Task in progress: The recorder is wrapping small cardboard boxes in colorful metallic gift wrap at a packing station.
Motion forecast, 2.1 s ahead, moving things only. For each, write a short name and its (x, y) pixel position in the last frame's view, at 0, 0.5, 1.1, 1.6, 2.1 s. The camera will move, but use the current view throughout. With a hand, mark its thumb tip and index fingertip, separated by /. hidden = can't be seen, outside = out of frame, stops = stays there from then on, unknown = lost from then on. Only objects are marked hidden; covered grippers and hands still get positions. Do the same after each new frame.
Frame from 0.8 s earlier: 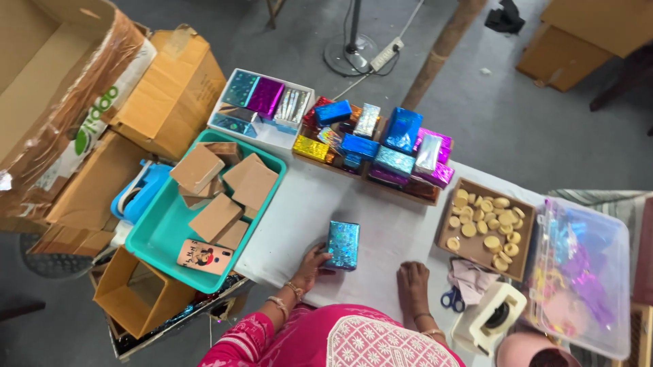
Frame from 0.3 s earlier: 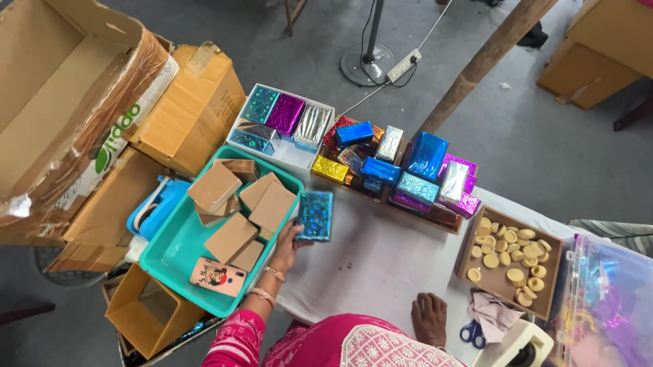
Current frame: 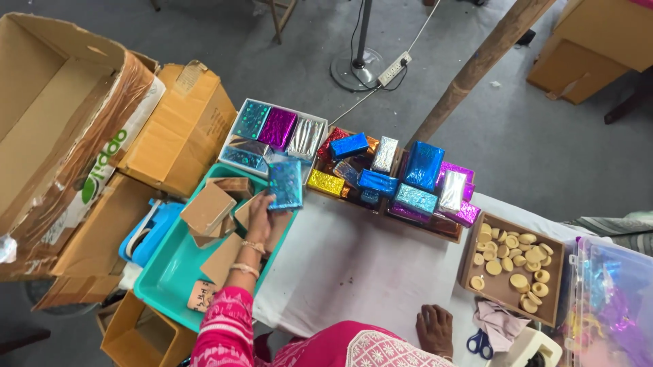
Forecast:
light blue metallic wrapped box: (286, 183) (297, 137) (302, 132) (304, 125) (304, 125)
left hand: (273, 196)/(277, 188) (287, 145)/(284, 141) (290, 136)/(286, 136) (297, 177)/(289, 170) (288, 217)/(286, 209)

